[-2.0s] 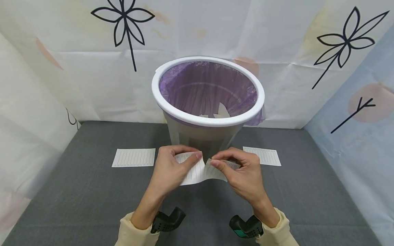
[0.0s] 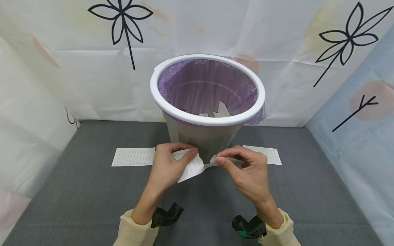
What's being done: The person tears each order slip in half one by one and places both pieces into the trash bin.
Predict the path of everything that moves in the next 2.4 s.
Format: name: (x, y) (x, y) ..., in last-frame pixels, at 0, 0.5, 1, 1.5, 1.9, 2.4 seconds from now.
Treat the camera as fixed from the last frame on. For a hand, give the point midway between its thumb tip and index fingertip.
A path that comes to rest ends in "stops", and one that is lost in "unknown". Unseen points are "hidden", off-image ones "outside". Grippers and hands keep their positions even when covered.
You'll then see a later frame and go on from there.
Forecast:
white lined order slip: (195, 167) (193, 166) (184, 163) (181, 166) (169, 158) (166, 88)
left hand: (195, 152) (193, 152) (187, 148) (186, 148) (177, 136) unknown
right hand: (216, 159) (220, 157) (224, 156) (233, 154) (251, 132) (272, 76)

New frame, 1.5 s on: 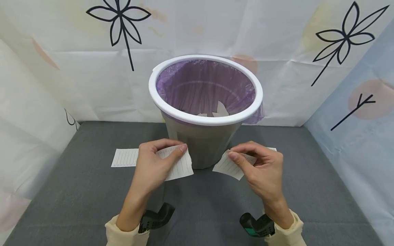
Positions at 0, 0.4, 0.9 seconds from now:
white lined order slip: (180, 165) (168, 158) (163, 89)
left hand: (185, 148) (176, 136) unknown
right hand: (231, 153) (248, 132) (268, 76)

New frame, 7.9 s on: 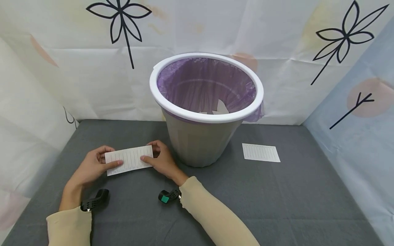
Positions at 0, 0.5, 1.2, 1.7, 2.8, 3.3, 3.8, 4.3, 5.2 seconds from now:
white lined order slip: (129, 160) (132, 164) (171, 165) (203, 161) (209, 168) (207, 166) (207, 165) (206, 166) (201, 166)
left hand: (118, 160) (124, 164) (160, 166) (194, 157) (207, 158) (205, 157) (205, 158) (205, 159) (201, 155)
right hand: (142, 153) (146, 158) (189, 160) (222, 155) (211, 158) (209, 157) (209, 157) (207, 160) (205, 158)

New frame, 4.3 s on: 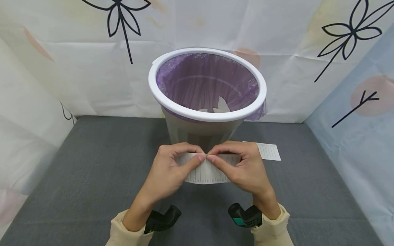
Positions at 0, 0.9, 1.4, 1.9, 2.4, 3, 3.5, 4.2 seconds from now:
white lined order slip: (206, 170) (203, 170) (201, 168) (200, 167) (198, 166) (194, 164) (189, 161) (181, 158)
left hand: (205, 158) (201, 155) (198, 152) (198, 151) (195, 149) (193, 148) (190, 146) (184, 142)
right hand: (207, 159) (205, 157) (204, 156) (205, 155) (206, 154) (209, 152) (211, 153) (217, 151)

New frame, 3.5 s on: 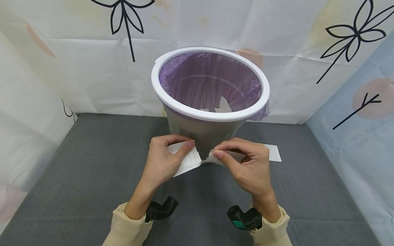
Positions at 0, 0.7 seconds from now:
white lined order slip: (191, 161) (183, 157)

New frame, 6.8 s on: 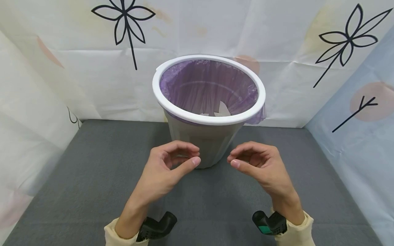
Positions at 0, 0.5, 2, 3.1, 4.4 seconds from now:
white lined order slip: (271, 154) (271, 154) (271, 154) (263, 158) (256, 167)
left hand: (198, 157) (203, 161) (252, 160) (251, 157) (245, 164)
right hand: (232, 161) (235, 160) (275, 150) (264, 158) (262, 156)

